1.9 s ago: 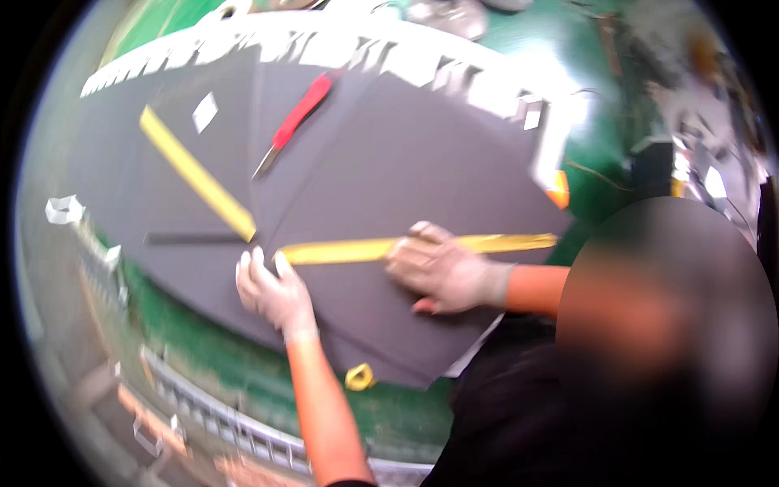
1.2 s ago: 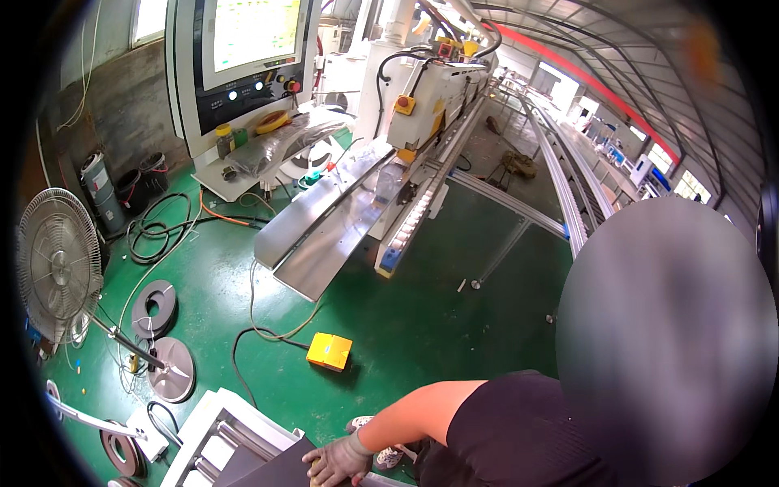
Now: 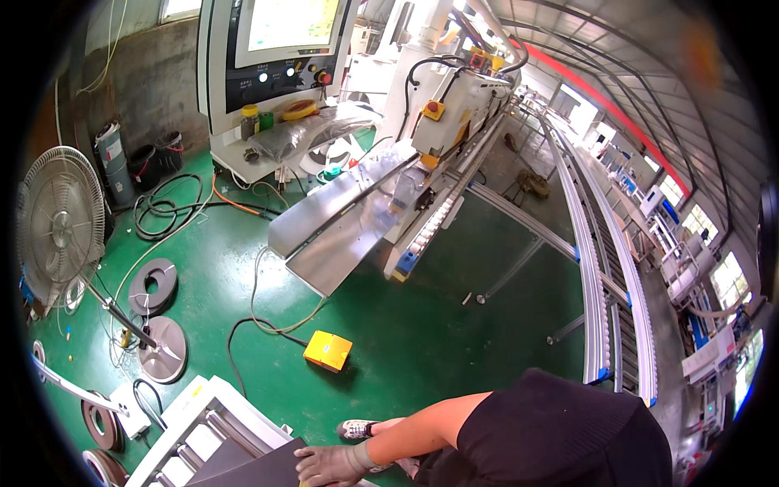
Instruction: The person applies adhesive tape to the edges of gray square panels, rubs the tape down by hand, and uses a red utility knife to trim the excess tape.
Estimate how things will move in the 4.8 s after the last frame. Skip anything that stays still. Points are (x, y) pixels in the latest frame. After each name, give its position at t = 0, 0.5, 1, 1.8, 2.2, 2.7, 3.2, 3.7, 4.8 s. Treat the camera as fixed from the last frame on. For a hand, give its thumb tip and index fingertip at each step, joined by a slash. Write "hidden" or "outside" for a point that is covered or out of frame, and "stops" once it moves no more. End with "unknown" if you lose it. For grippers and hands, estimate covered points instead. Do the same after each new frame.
large gray square panel: (262, 472) (262, 472) (262, 472) outside outside outside outside outside (370, 478)
right hand: outside/(306, 486) (300, 481)/(264, 455) (294, 480)/(264, 459) (310, 452)/(324, 431) (325, 408)/(333, 411) (360, 429)/(362, 435) (351, 417)/(351, 426) (328, 435)/(329, 442) outside

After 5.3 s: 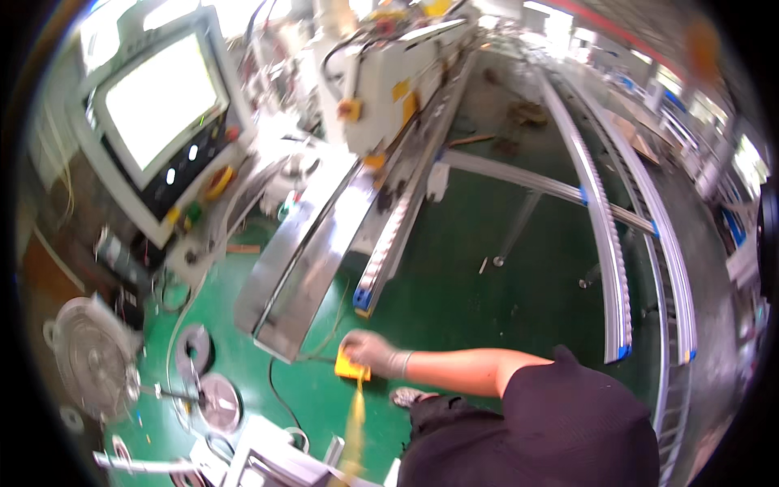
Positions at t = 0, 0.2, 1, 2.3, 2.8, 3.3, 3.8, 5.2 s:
short strip of yellow tape: hidden outside (296, 482) hidden hidden hidden hidden hidden
twisted scrap of yellow tape: (357, 414) (404, 356) (403, 325) (382, 315) stops
left hand: outside outside (291, 486)/(278, 480) outside outside outside (384, 483)/outside outside
right hand: (344, 353)/(341, 352) (387, 315)/(385, 312) (397, 297)/(394, 303) outside (332, 486)/(327, 479) (324, 467)/(322, 465) outside/(344, 482) outside

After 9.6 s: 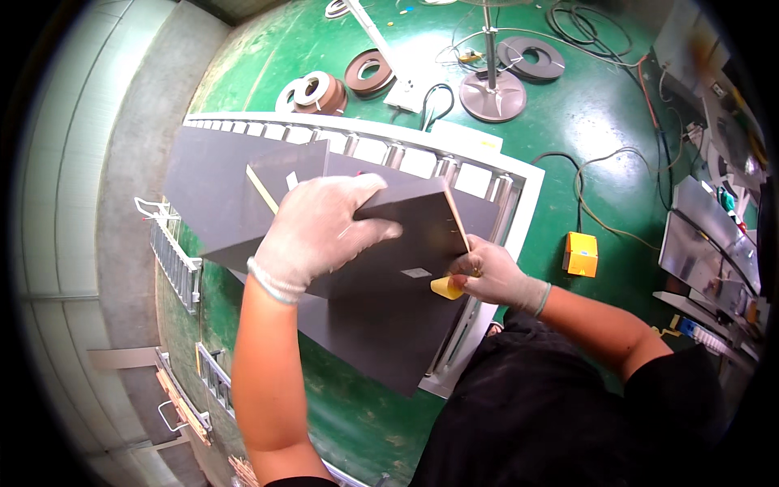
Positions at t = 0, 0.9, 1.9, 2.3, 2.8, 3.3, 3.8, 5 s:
large gray square panel: (359, 253) (439, 291) (419, 274) stops
short strip of yellow tape: (446, 287) (485, 348) (513, 312) (433, 318) (419, 301) (420, 301) (397, 317) (456, 337)
left hand: (387, 230)/(376, 204) (516, 276)/(515, 264) (407, 308)/(383, 287) (439, 328)/(425, 303) (414, 307)/(409, 295) (422, 301)/(429, 299) (394, 312)/(402, 318) (462, 335)/(461, 346)
right hand: (457, 283)/(451, 277) (489, 348)/(486, 351) (517, 313)/(512, 308) (443, 317)/(438, 310) (433, 298)/(429, 292) (430, 298)/(426, 290) (452, 278)/(443, 272) (677, 330)/(685, 334)

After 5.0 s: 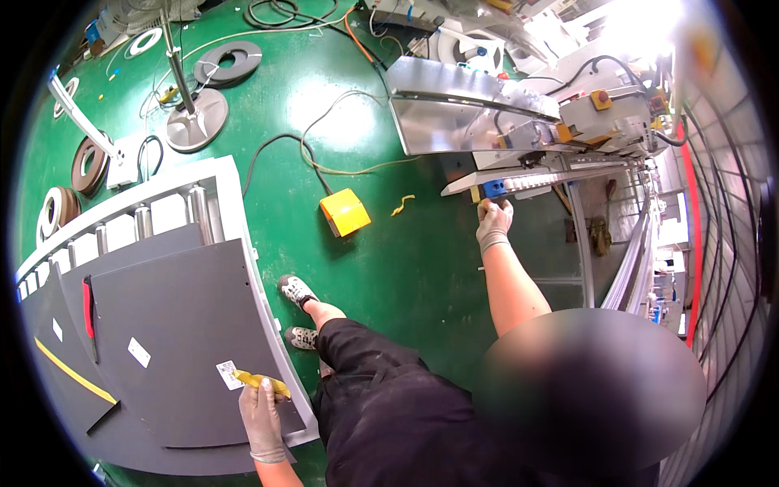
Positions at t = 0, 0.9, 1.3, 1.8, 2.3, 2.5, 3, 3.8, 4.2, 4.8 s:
short strip of yellow tape: (262, 384) (246, 402) (234, 368) (214, 356) (211, 370) (203, 367) (202, 369) (199, 355) (196, 352) hidden
left hand: (263, 379)/(276, 387) (246, 391)/(256, 374) (224, 407)/(202, 372) (219, 400)/(187, 381) (192, 398)/(205, 390) (184, 394)/(196, 388) (190, 387)/(197, 383) (186, 369)/(190, 380) (185, 373)/(167, 399) (190, 346)/(158, 342)
right hand: (487, 199)/(501, 196) (262, 382)/(262, 375) (247, 358)/(250, 351) (216, 349)/(224, 341) (205, 352)/(209, 346) (199, 349)/(205, 348) (194, 346)/(199, 347) (196, 337)/(203, 330) (197, 327)/(201, 309) (275, 349)/(275, 339)

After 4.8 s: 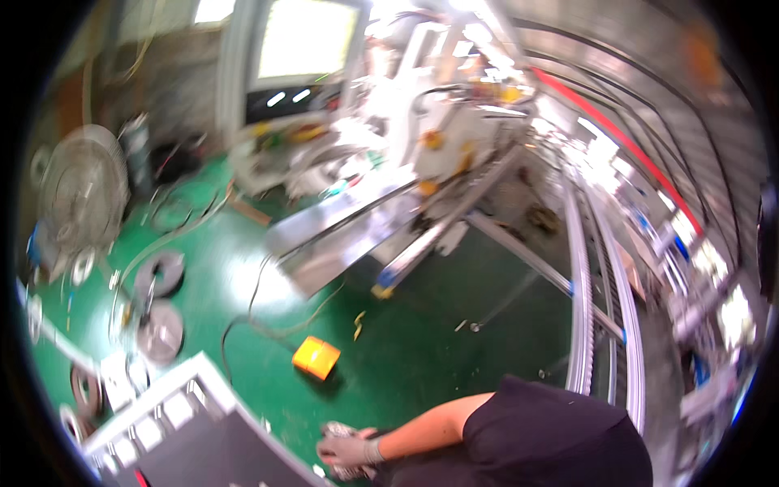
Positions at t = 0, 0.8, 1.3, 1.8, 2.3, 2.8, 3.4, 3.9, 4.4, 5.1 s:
large gray square panel: (219, 460) (219, 460) (219, 460) (243, 479) outside outside stops
short strip of yellow tape: hidden hidden (225, 477) (241, 485) outside outside stops
right hand: (323, 466)/(320, 459) (437, 437)/(433, 434) (421, 465)/(420, 462) outside/(339, 486) outside/(335, 481) outside outside outside outside outside

